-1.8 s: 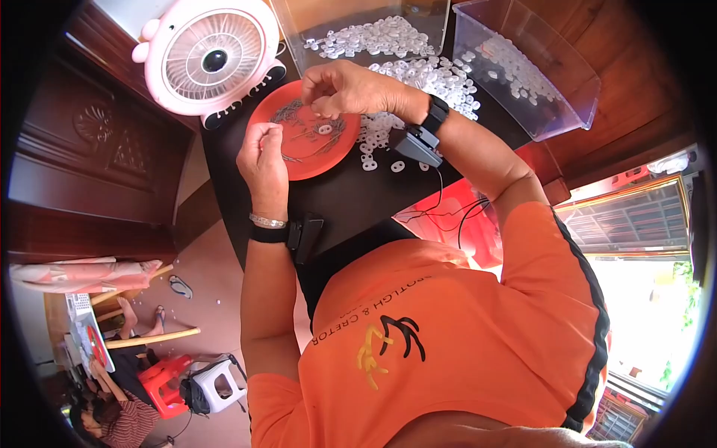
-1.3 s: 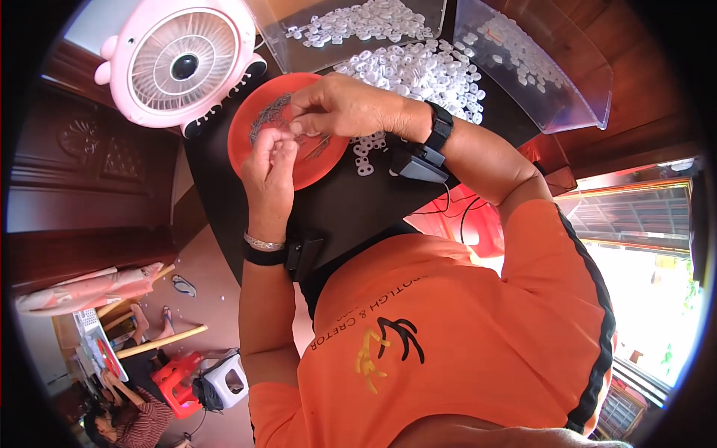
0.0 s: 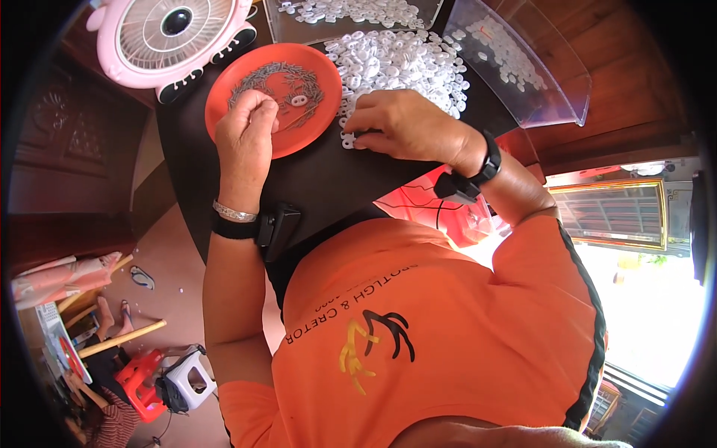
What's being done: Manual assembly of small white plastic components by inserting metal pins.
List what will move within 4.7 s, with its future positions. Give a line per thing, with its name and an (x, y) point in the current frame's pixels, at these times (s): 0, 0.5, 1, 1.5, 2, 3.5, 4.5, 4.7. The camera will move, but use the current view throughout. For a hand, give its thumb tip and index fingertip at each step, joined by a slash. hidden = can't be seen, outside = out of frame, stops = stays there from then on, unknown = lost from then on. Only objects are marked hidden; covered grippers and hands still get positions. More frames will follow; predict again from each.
white two-hole plastic base: (348, 142) (347, 133) hidden hidden hidden (271, 102) (244, 94) (238, 95)
right hand: (365, 142)/(355, 129) (360, 137)/(353, 127) (355, 134)/(344, 127) (353, 124)/(345, 114) (353, 127)/(346, 115) (385, 162)/(361, 145) (282, 89)/(264, 70) (252, 98)/(236, 89)

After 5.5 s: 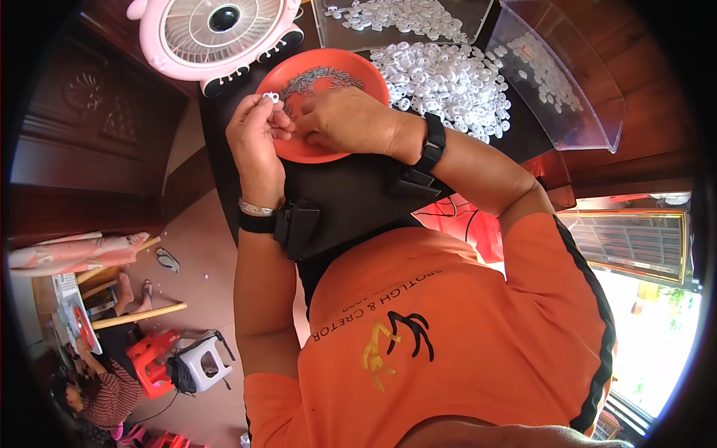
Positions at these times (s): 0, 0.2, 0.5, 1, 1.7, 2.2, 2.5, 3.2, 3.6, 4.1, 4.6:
white two-hole plastic base: (271, 97) (272, 97) (277, 100) (279, 100) (292, 103) (302, 104) (304, 104) (311, 109) (290, 104) (299, 106) (306, 109)
white oval plastic cap: (346, 108) (346, 108) (346, 108) (346, 108) (346, 108) hidden hidden hidden hidden (318, 86) (310, 95)
thin metal pin: hidden hidden hidden hidden hidden hidden hidden (306, 99) (289, 97) (299, 98) (306, 103)
left hand: (265, 99)/(279, 102) (265, 99)/(279, 101) (272, 101)/(284, 106) (273, 102)/(286, 105) (286, 101)/(299, 112) (297, 102)/(308, 115) (300, 105)/(310, 118) (308, 108)/(317, 119) (287, 105)/(296, 112) (296, 107)/(304, 117) (301, 109)/(310, 119)
right hand: (315, 140)/(309, 133) (316, 138)/(313, 131) (317, 136)/(314, 133) (316, 134)/(316, 131) (305, 82)/(304, 90) (305, 89)/(306, 97) (306, 96)/(307, 100) (312, 97)/(313, 101) (348, 107)/(340, 98) (324, 88)/(316, 82) (315, 92)/(304, 89)

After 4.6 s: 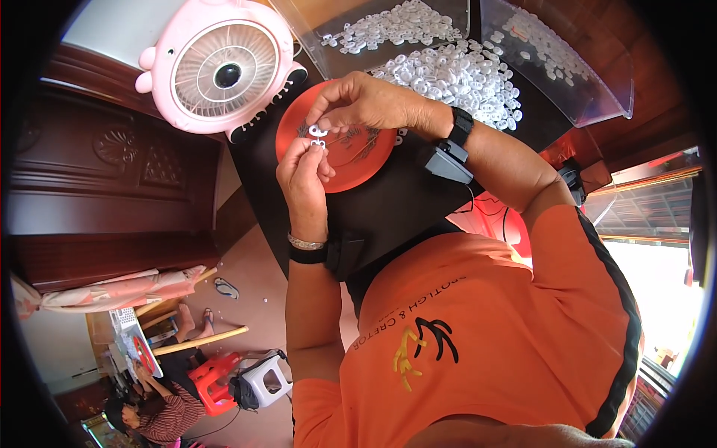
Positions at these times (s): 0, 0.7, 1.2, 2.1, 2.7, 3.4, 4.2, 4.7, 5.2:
white two-hole plastic base: (318, 143) (310, 139) (311, 144) (313, 150) (306, 148) (308, 152) (302, 155) hidden hidden
white oval plastic cap: (318, 131) (310, 135) (310, 140) (313, 148) (306, 145) (308, 149) (311, 152) hidden hidden
left hand: (314, 144)/(325, 152) (308, 143)/(320, 148) (304, 141)/(319, 146) (301, 148)/(318, 156) (291, 144)/(311, 150) (294, 145)/(309, 156) (289, 149)/(302, 163) (278, 146)/(296, 152) (285, 146)/(301, 155)
right hand: (322, 127)/(313, 126) (323, 151)/(307, 135) (321, 158)/(305, 138) (317, 162)/(312, 148) (320, 165)/(307, 141) (318, 166)/(309, 149) (310, 164)/(312, 150) (526, 154)/(514, 138) (543, 166)/(540, 165)

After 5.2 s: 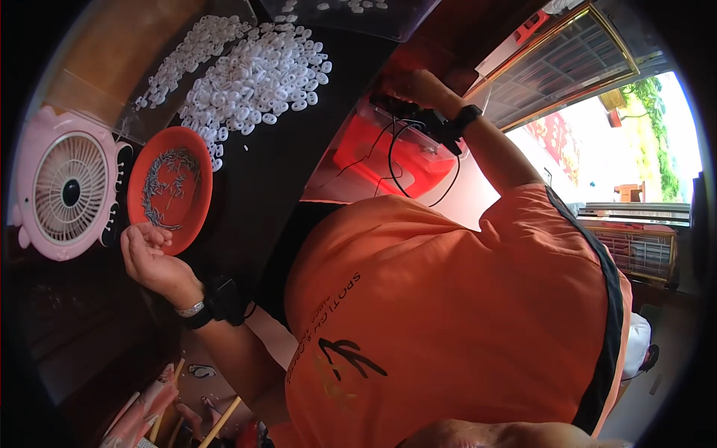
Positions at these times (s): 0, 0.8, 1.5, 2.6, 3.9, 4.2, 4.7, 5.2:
white two-hole plastic base: hidden hidden hidden hidden (145, 209) (154, 212) (151, 211) (143, 224)
left hand: (130, 228)/(147, 226) (125, 232)/(140, 233) (129, 231)/(143, 231) (137, 229)/(151, 227) (149, 216)/(162, 212) (147, 216)/(160, 213) (150, 215)/(162, 210) (142, 228)/(152, 225)
right hand: (396, 96)/(394, 96) (244, 134)/(240, 130) (191, 190)/(188, 185) (223, 87)/(221, 81) (142, 201)/(144, 204) (149, 207)/(149, 209) (157, 208)/(158, 204) (198, 205)/(193, 206)

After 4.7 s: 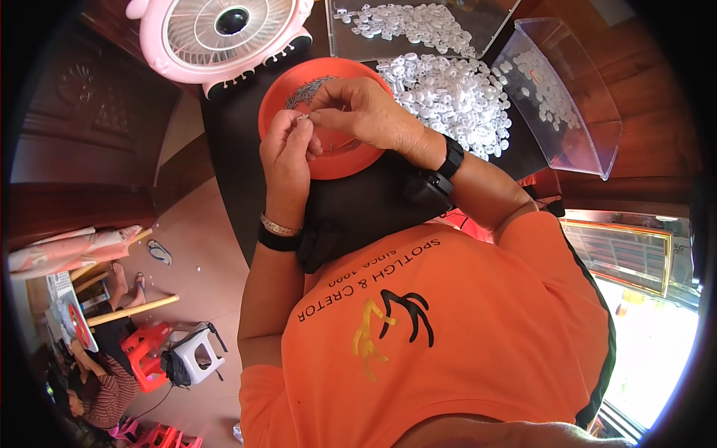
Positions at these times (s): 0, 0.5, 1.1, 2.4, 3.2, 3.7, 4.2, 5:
white two-hole plastic base: (304, 118) (286, 120) (284, 121) (300, 122) (315, 127) (319, 129) (323, 133) (302, 120)
left hand: (301, 120)/(312, 126) (283, 122)/(294, 129) (281, 123)/(290, 128) (295, 125)/(306, 127) (315, 130)/(316, 143) (318, 132)/(319, 145) (322, 133)/(321, 143) (302, 122)/(307, 130)
right hand: (314, 121)/(314, 118) (335, 146)/(328, 142) (320, 130)/(316, 128) (316, 119)/(316, 119) (325, 118)/(331, 120) (326, 119)/(332, 122) (327, 126)/(330, 122) (406, 87)/(404, 78)

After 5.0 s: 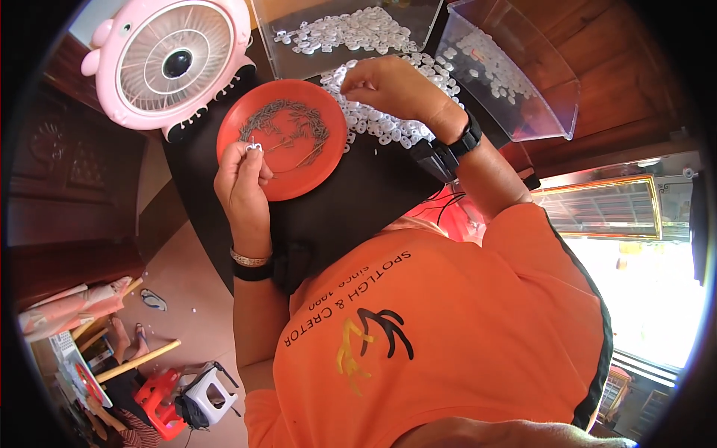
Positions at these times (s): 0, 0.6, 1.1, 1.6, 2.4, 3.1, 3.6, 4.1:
white oval plastic cap: hidden hidden (259, 130) (262, 147) (264, 138) (264, 137) (262, 140) (258, 145)
right hand: (349, 94)/(346, 85) (353, 111)/(350, 102) (269, 135)/(253, 126) (270, 146)/(263, 140) (268, 138)/(261, 140) (268, 135)/(257, 135) (266, 140)/(257, 138) (272, 164)/(256, 154)

